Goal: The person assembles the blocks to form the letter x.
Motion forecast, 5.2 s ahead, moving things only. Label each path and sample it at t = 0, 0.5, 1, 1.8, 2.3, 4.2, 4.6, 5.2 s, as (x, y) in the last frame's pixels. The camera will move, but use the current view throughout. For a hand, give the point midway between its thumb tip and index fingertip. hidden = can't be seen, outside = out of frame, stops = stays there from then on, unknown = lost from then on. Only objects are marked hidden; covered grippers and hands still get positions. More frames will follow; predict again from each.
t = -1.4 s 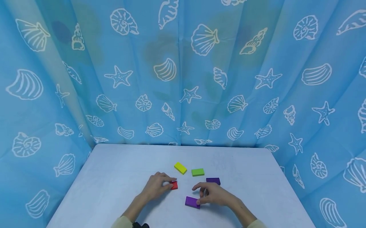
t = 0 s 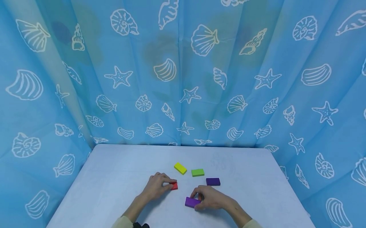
bright purple rectangular block: (193, 202) (193, 201) (192, 200) (186, 197) (180, 197) (175, 197) stops
right hand: (195, 199) (195, 199) (194, 197) (188, 195) (184, 195) (181, 193) stops

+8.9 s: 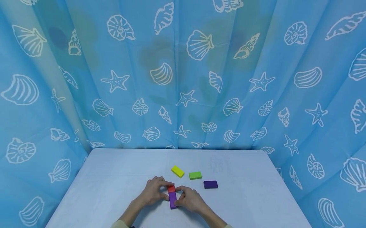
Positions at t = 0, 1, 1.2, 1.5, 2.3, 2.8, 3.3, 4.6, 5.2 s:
left hand: (176, 188) (177, 186) (177, 187) (177, 187) (177, 186) (177, 186) (178, 174) (183, 170) (182, 170)

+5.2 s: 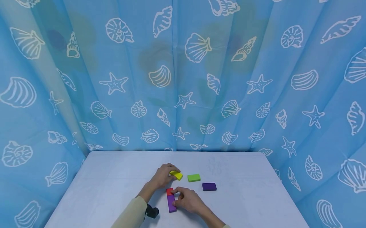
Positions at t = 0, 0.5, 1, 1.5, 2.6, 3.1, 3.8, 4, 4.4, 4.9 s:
yellow rectangular block: (177, 174) (177, 174) (176, 175) (175, 175) (169, 179) (166, 180) (163, 181) (161, 182) (159, 186) (159, 190)
left hand: (181, 172) (180, 172) (180, 172) (179, 173) (174, 177) (171, 177) (168, 177) (166, 179) (164, 183) (165, 187)

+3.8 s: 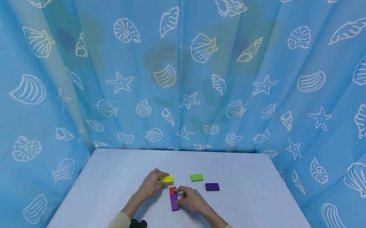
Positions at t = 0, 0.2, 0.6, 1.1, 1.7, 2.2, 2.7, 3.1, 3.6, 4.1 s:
yellow rectangular block: (166, 180) (164, 181) (162, 185) (162, 189) (163, 190) stops
left hand: (172, 176) (170, 178) (168, 181) (168, 186) (169, 188) (169, 189) stops

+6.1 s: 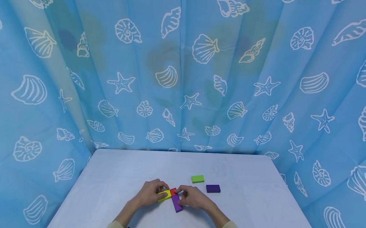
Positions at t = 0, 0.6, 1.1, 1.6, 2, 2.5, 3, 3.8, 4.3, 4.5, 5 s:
left hand: (172, 189) (173, 188) (179, 183) (185, 179) (190, 176) (193, 176) (198, 177) (196, 177) (195, 177) (194, 176) (192, 174)

